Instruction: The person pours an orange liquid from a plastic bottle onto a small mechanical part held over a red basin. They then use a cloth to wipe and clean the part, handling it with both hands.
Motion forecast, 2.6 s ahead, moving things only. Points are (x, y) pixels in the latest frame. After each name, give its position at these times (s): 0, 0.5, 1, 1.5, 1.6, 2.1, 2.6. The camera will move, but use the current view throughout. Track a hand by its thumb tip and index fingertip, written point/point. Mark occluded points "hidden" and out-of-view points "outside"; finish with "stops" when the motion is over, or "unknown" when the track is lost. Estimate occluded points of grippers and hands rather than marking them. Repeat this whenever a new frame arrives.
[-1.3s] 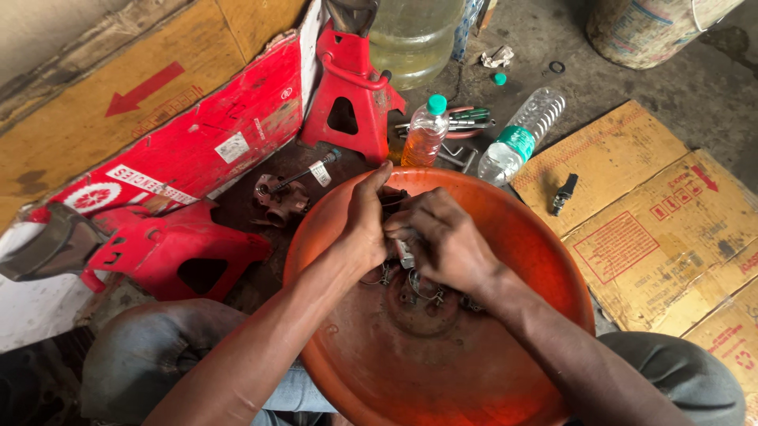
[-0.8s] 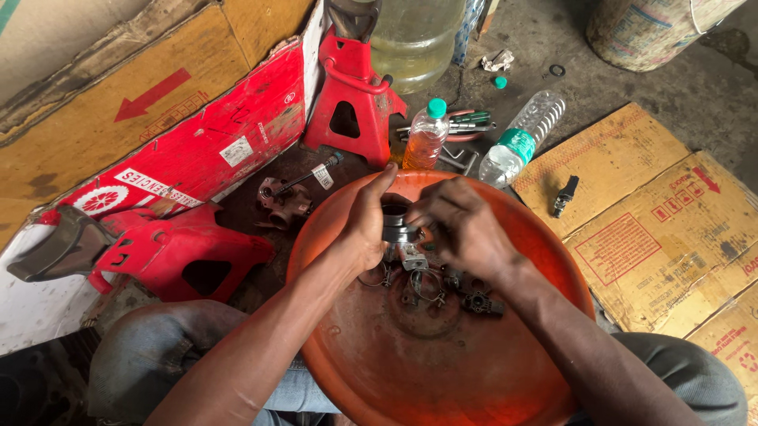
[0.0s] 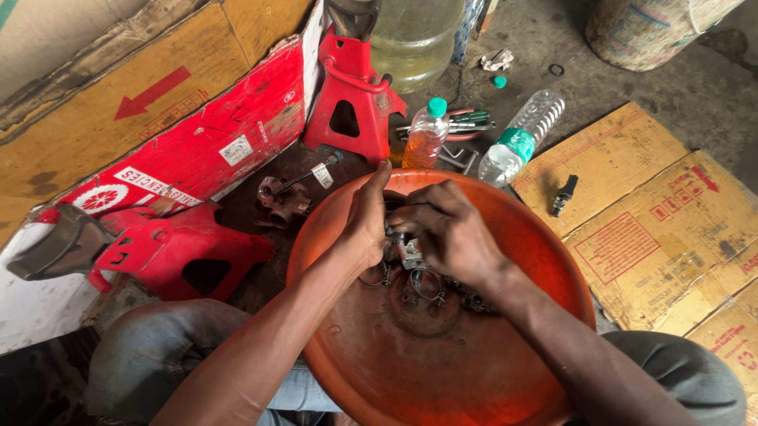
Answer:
black round mechanical part: (392, 218) (399, 219) (398, 212) (397, 219) (401, 219) (398, 212) (391, 198)
small dark scrap of cloth: hidden (427, 223) (423, 212) (424, 211) (425, 211) (431, 202) (410, 198)
left hand: (380, 159)/(402, 189) (366, 151)/(397, 192) (364, 159)/(401, 192) (402, 159)/(405, 201) (395, 171)/(407, 201) (380, 179)/(407, 192) (393, 172)/(403, 173)
right hand: (424, 235)/(400, 221) (432, 219)/(422, 211) (427, 210)/(423, 203) (429, 224)/(411, 216) (433, 213)/(420, 205) (447, 207)/(436, 195) (420, 229)/(403, 203)

